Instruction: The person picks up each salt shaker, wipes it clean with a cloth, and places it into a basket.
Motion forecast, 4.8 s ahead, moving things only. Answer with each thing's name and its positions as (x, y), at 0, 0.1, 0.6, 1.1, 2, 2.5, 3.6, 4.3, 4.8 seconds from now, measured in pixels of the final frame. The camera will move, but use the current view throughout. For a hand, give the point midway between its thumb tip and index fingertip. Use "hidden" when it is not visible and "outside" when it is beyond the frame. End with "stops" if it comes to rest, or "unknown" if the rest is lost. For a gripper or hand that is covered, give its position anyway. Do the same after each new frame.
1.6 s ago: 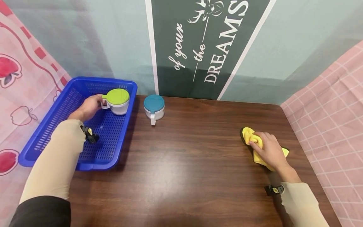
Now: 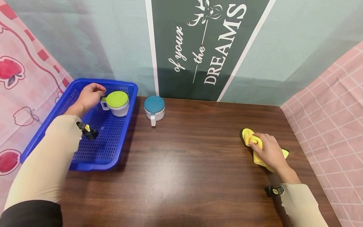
left hand: (104, 90) (104, 88) (111, 83) (117, 82) (139, 91) (153, 103) (163, 122) (166, 131) (165, 130)

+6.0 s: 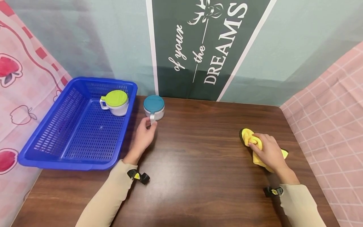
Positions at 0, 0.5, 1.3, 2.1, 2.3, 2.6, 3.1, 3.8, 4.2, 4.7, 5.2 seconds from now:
white salt shaker with teal lid: (154, 108) (154, 108) (154, 108) (155, 109) (156, 110) (160, 114) (168, 118) (177, 120) (179, 120) (181, 119) (184, 117)
left hand: (156, 121) (158, 119) (157, 119) (154, 121) (155, 121) (158, 125) (162, 129) (169, 134) (171, 134) (173, 132) (176, 131)
right hand: (257, 141) (257, 141) (257, 141) (257, 141) (257, 141) (257, 141) (257, 142) (258, 141) (259, 139) (264, 137) (263, 134)

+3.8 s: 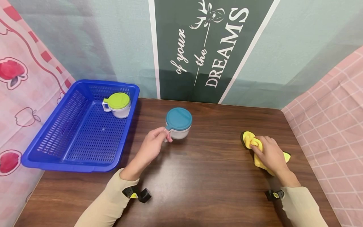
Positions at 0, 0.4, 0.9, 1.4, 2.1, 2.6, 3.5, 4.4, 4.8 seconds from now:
white salt shaker with teal lid: (179, 123) (181, 123) (182, 121) (185, 120) (189, 119) (192, 119) (197, 120) stops
yellow cleaning cloth: (258, 149) (258, 149) (258, 148) (258, 145) (247, 143) (232, 141) (214, 138) (206, 135) (207, 134)
left hand: (171, 136) (173, 136) (175, 135) (178, 133) (182, 133) (185, 133) (190, 134) stops
right hand: (259, 143) (261, 142) (265, 140) (265, 137) (255, 140) (241, 140) (221, 137) (211, 135) (214, 133)

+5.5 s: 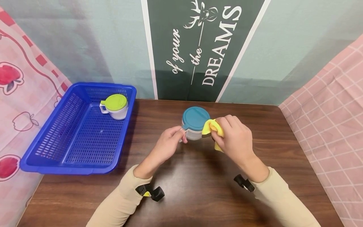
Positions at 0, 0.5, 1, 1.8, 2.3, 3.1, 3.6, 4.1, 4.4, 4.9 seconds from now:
yellow cleaning cloth: (214, 129) (218, 128) (222, 130) (223, 132) (221, 132) (215, 138) (206, 139) (198, 137) (197, 137) (203, 137)
right hand: (220, 126) (225, 122) (227, 116) (223, 116) (224, 118) (216, 131) (205, 135) (197, 136) (197, 135) (205, 134)

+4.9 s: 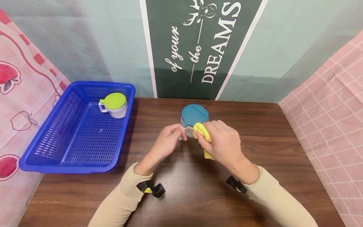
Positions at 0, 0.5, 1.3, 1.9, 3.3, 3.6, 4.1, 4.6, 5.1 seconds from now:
yellow cleaning cloth: (203, 135) (209, 134) (219, 129) (221, 125) (215, 133) (211, 135) (202, 136) (199, 136) (203, 135)
right hand: (205, 132) (211, 129) (221, 118) (224, 111) (216, 125) (212, 128) (201, 131) (199, 134) (204, 130)

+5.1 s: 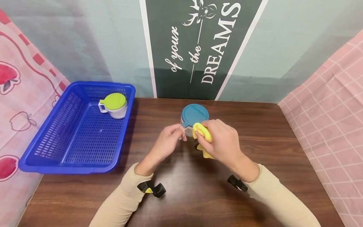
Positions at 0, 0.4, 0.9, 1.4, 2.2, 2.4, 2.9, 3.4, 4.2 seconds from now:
white salt shaker with teal lid: (194, 118) (194, 120) (195, 121) (195, 123) (199, 127) (200, 129) (203, 133) (205, 136) (206, 141)
yellow cleaning cloth: (203, 136) (209, 135) (213, 134) (217, 133) (220, 130) (220, 129) (217, 120) (207, 114) (192, 117)
left hand: (187, 134) (187, 134) (186, 134) (183, 134) (185, 137) (185, 137) (187, 140) (189, 142) (190, 142)
right hand: (204, 130) (211, 128) (217, 125) (220, 123) (223, 117) (222, 116) (216, 115) (210, 114) (197, 125)

